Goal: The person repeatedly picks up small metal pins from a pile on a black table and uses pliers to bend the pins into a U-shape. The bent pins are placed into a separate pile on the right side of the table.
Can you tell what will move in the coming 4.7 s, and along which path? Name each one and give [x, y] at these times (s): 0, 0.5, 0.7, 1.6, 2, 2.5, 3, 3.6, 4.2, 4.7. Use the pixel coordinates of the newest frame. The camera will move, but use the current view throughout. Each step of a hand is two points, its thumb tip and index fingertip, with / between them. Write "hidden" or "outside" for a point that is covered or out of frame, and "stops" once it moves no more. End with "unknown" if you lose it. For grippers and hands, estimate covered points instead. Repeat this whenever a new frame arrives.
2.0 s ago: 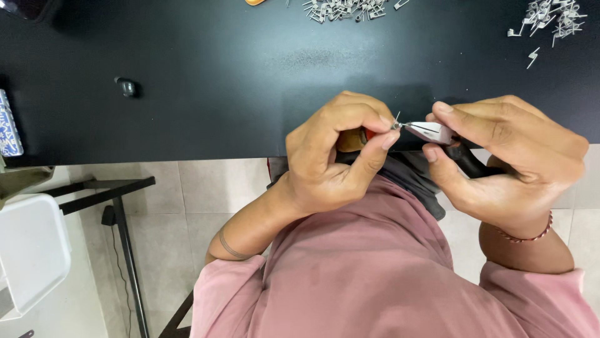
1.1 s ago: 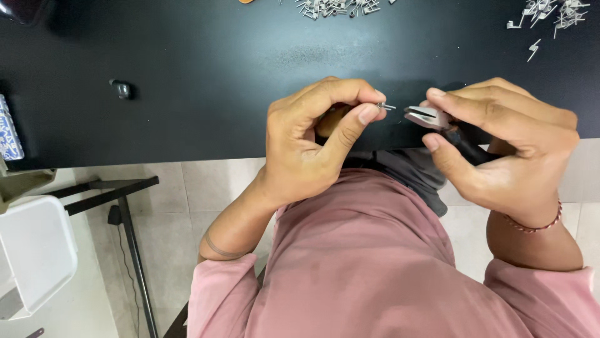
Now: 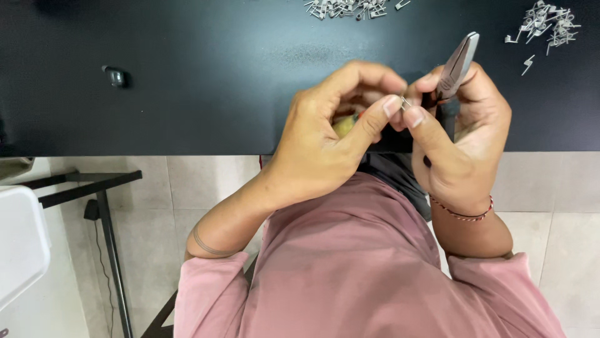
black-handled flat pliers: [444, 96] [439, 125] [429, 151] [417, 151] [426, 158] [419, 147] [416, 155] [418, 150] [415, 151] [421, 149]
yellow-handled rod tool with orange collar: [347, 125] [339, 127] [329, 124] [331, 123] [330, 121] [337, 121] stops
small coiled metal pin: [403, 102] [405, 125] [391, 120] [391, 110] [392, 110] [399, 110] [400, 112] [402, 111] [400, 105] [402, 109]
left hand: [394, 104]/[402, 92] [393, 120]/[403, 116] [379, 114]/[386, 110] [382, 107]/[387, 103] [382, 105]/[389, 101] [387, 107]/[396, 101] [388, 109]/[396, 102] [388, 106]/[400, 100] [389, 102]/[396, 98] [389, 104]/[400, 101]
right hand: [408, 107]/[423, 93] [411, 140]/[418, 114] [410, 152]/[428, 116] [409, 137]/[420, 119] [415, 147]/[435, 125] [410, 135]/[428, 114] [408, 143]/[423, 120] [407, 140]/[430, 120] [404, 141]/[424, 117] [413, 142]/[431, 117]

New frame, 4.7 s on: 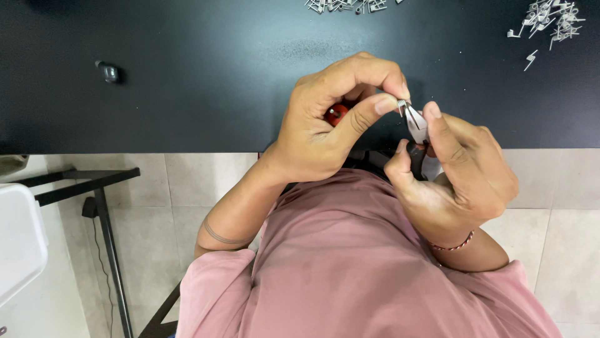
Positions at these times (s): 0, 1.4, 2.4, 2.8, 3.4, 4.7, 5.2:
black-handled flat pliers: [421, 145] [564, 61] [451, 103] [430, 106] [433, 101] [433, 103] [433, 108]
yellow-handled rod tool with orange collar: [337, 115] [337, 81] [366, 98] [346, 97] [361, 73] [345, 93] [351, 125]
small coiled metal pin: [531, 58] [536, 50] [416, 68] [393, 66] [388, 46] [392, 66] [395, 75]
left hand: [389, 98]/[400, 95] [343, 55]/[358, 21] [401, 86]/[412, 62] [382, 84]/[390, 61] [375, 59]/[380, 47] [379, 89]/[386, 62] [370, 92]/[392, 76]
right hand: [413, 138]/[431, 112] [532, 55]/[544, 59] [420, 117]/[441, 87] [408, 106]/[419, 69] [415, 104]/[419, 72] [411, 107]/[416, 75] [413, 109]/[416, 82]

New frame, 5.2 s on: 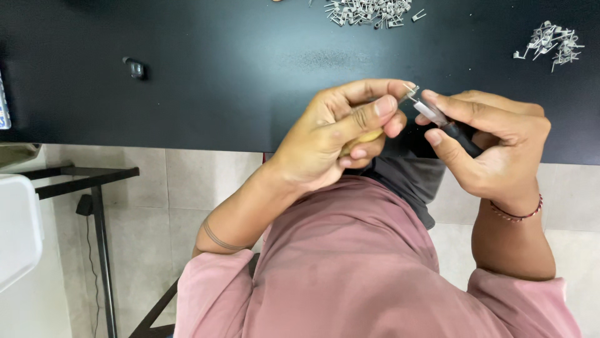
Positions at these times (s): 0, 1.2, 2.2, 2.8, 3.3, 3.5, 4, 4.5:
black-handled flat pliers: [444, 124] [443, 131] [458, 135] [463, 137] [454, 138] [451, 137] [452, 123] [459, 104]
yellow-handled rod tool with orange collar: [367, 136] hidden [376, 126] [370, 150] [363, 117] [365, 118] [359, 121] [362, 122]
small coiled metal pin: [412, 91] [411, 96] [412, 114] [413, 116] [406, 116] [409, 117] [414, 103] [420, 106]
left hand: [388, 106]/[408, 93] [396, 92]/[406, 88] [407, 118]/[402, 114] [400, 119]/[405, 100] [402, 113]/[407, 107] [405, 115]/[413, 109] [405, 105]/[410, 102] [410, 106]/[420, 91]
right hand: [424, 124]/[429, 99] [425, 131]/[434, 101] [434, 126]/[453, 105] [438, 139]/[446, 109] [431, 132]/[442, 110] [428, 131]/[438, 109] [429, 123]/[436, 91] [427, 109]/[437, 96]

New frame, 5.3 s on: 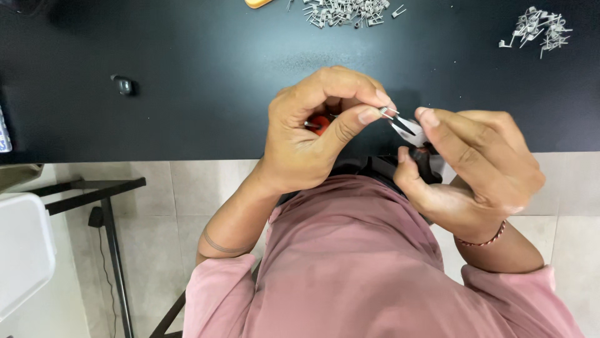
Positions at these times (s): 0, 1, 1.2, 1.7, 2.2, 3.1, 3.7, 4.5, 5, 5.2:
black-handled flat pliers: [422, 146] [418, 149] [438, 150] [506, 91] [527, 52] [445, 118] [423, 117] [424, 113] [432, 119] [431, 115]
yellow-handled rod tool with orange collar: [319, 124] [325, 121] [323, 120] [304, 86] [320, 91] [354, 116] [337, 114] [330, 86] [340, 110] [334, 101]
small coiled metal pin: [502, 44] [502, 44] [502, 44] [502, 44] [503, 42] [402, 81] [385, 83] [378, 59] [384, 81] [387, 75]
left hand: [375, 110]/[376, 102] [383, 108]/[393, 104] [381, 106]/[389, 102] [327, 73]/[318, 14] [319, 55]/[347, 28] [389, 104]/[398, 76] [371, 100]/[379, 75] [360, 70]/[370, 58] [373, 101]/[371, 74] [371, 85]/[381, 76]
right hand: [408, 134]/[423, 120] [410, 137]/[428, 120] [422, 141]/[452, 110] [485, 97]/[519, 69] [508, 47]/[506, 43] [407, 121]/[442, 88] [401, 122]/[409, 88] [409, 118]/[410, 89] [417, 124]/[411, 100] [419, 120]/[411, 98]

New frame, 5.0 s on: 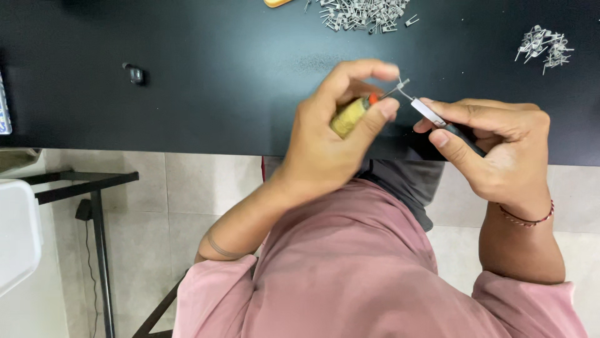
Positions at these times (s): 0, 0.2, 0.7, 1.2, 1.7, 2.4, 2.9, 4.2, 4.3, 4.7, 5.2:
black-handled flat pliers: [443, 125] [443, 121] [443, 125] [443, 133] [440, 130] [445, 146] [463, 161] [459, 142] [455, 141] [445, 145] [447, 119]
yellow-handled rod tool with orange collar: [357, 111] [353, 101] [374, 114] [371, 148] [355, 130] hidden hidden hidden [348, 133] [357, 129] [347, 128]
small coiled metal pin: [401, 85] [404, 79] [409, 90] [410, 109] [406, 105] [406, 110] [427, 126] [410, 118] [409, 113] [412, 122] [398, 105]
left hand: [391, 103]/[391, 77] [390, 88]/[402, 79] [397, 107]/[402, 92] [384, 119]/[406, 111] [396, 111]/[413, 99] [392, 110]/[401, 99] [405, 132]/[405, 122] [392, 126]/[394, 117] [390, 120]/[391, 113] [396, 126]/[401, 120] [389, 111]/[394, 107]
right hand: [429, 130]/[424, 106] [431, 126]/[424, 104] [428, 129]/[424, 106] [426, 136]/[420, 113] [423, 133]/[420, 110] [423, 146]/[436, 114] [442, 152]/[459, 128] [431, 140]/[442, 112] [431, 138]/[444, 113] [421, 138]/[432, 120] [435, 127]/[430, 106]

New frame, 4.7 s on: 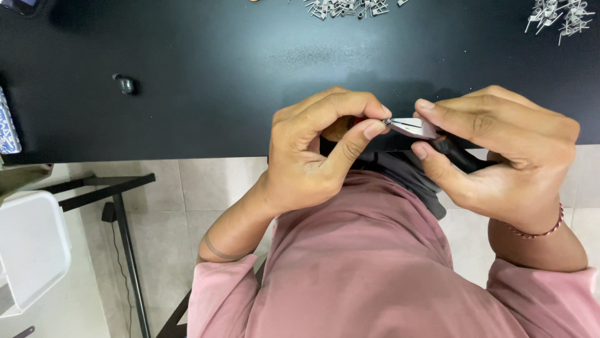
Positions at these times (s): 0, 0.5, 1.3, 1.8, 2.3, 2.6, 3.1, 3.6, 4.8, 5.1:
black-handled flat pliers: [438, 137] [440, 108] [429, 132] [418, 146] [422, 149] [417, 152] [427, 153] [422, 160] [424, 151] [504, 107]
yellow-handled rod tool with orange collar: [338, 129] [330, 128] [330, 132] [325, 131] [328, 130] [330, 131] [332, 130] [328, 124] [333, 120] [336, 81]
small coiled metal pin: [387, 122] [380, 103] [384, 124] [379, 122] [385, 120] [386, 122] [391, 123] [384, 115] [391, 108] hidden
left hand: [379, 123]/[384, 116] [371, 107]/[377, 103] [373, 120]/[379, 115] [368, 116]/[372, 115] [372, 119]/[374, 114] [372, 121]/[376, 115] [377, 120]/[383, 115] [373, 109]/[381, 104] [378, 104]/[389, 99] [371, 58]/outside
right hand: [412, 132]/[422, 112] [427, 118]/[421, 95] [408, 149]/[417, 112] [411, 124]/[414, 114] [418, 132]/[418, 118] [415, 134]/[417, 123] [419, 133]/[427, 125] [410, 148]/[428, 127] [407, 138]/[436, 118] [488, 109]/[512, 87]

